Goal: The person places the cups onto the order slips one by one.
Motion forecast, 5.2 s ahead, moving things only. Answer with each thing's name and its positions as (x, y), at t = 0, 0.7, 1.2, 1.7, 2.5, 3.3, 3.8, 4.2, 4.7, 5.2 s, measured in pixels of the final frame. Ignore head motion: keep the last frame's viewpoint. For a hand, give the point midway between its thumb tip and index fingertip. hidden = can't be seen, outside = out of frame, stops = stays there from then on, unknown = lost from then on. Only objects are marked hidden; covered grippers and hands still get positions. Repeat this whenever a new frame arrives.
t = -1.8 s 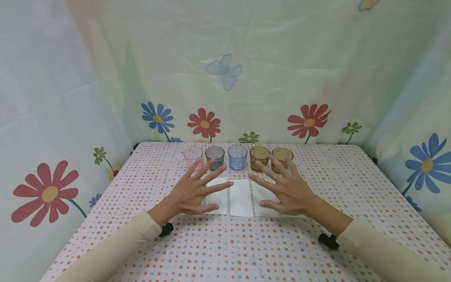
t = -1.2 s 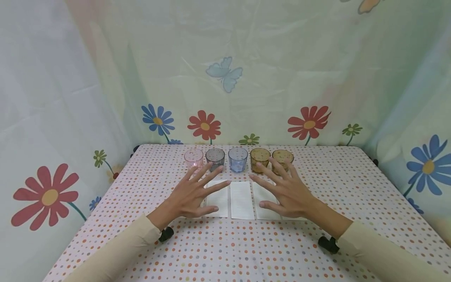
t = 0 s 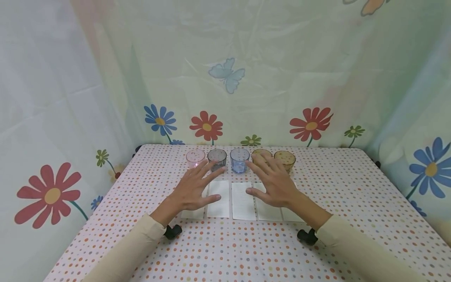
left hand: (232, 182) (223, 175) (217, 168) (211, 163) (201, 158) (197, 155) (195, 155) (194, 156) stops
right hand: (256, 176) (239, 169) (230, 166) (223, 164) (216, 162) (208, 159) (207, 156) stops

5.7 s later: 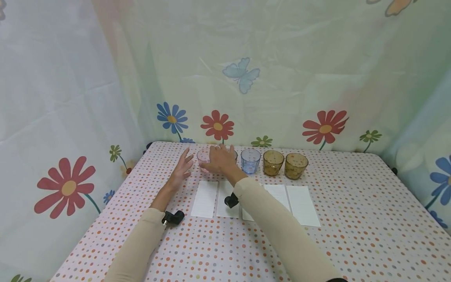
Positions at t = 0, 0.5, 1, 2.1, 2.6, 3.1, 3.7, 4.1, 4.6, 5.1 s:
pink glass cup: (204, 158) (202, 159) (201, 159) (203, 178) (205, 186) stops
left hand: (200, 155) (201, 154) (200, 155) (202, 164) (204, 166) (206, 169) (210, 175) (212, 178) (215, 181) (216, 181)
right hand: (216, 155) (212, 154) (209, 156) (212, 173) (212, 180) (213, 183) (219, 187) (221, 186) (222, 185) (225, 181)

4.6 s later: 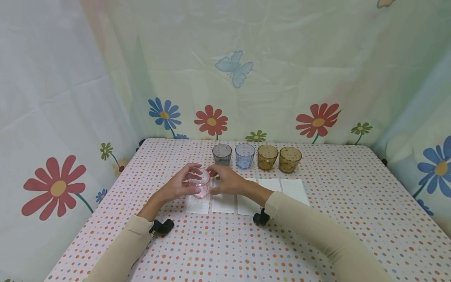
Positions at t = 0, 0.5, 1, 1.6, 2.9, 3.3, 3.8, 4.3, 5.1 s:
right hand: (217, 181) (220, 177) (224, 167) (229, 163) (235, 155) (233, 153) stops

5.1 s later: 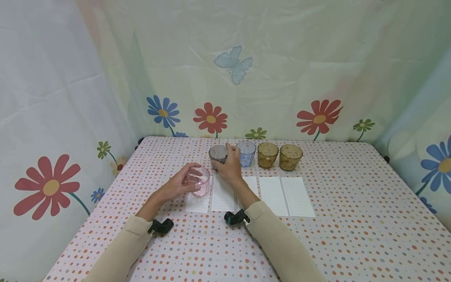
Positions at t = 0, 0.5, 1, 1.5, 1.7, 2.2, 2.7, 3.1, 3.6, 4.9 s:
gray glass cup: (218, 157) (219, 158) (220, 158) (223, 158) (224, 159) (226, 158) (226, 162) (225, 167) (222, 176) (223, 182)
right hand: (229, 151) (229, 153) (230, 153) (232, 152) (233, 152) (234, 152) (234, 156) (233, 161) (231, 171) (231, 181)

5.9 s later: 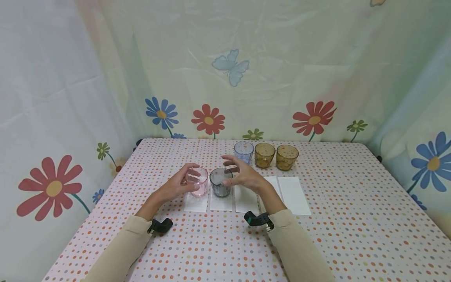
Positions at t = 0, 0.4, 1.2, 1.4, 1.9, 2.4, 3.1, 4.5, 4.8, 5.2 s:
right hand: (231, 168) (237, 159) (251, 152) (254, 150) (255, 147) (254, 148) (254, 147) stops

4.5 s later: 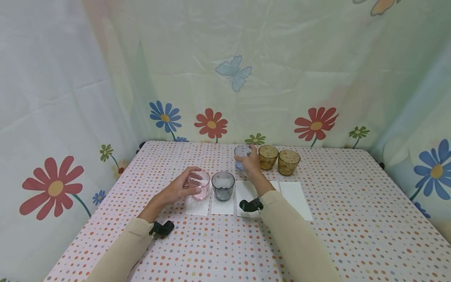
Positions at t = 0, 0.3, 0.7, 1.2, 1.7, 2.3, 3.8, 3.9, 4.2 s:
blue glass cup: (243, 157) (243, 157) (243, 158) (243, 158) (244, 156) (250, 159) (251, 170) (251, 170) (249, 175)
right hand: (253, 149) (253, 149) (252, 151) (252, 150) (252, 149) (258, 153) (260, 165) (260, 166) (257, 170)

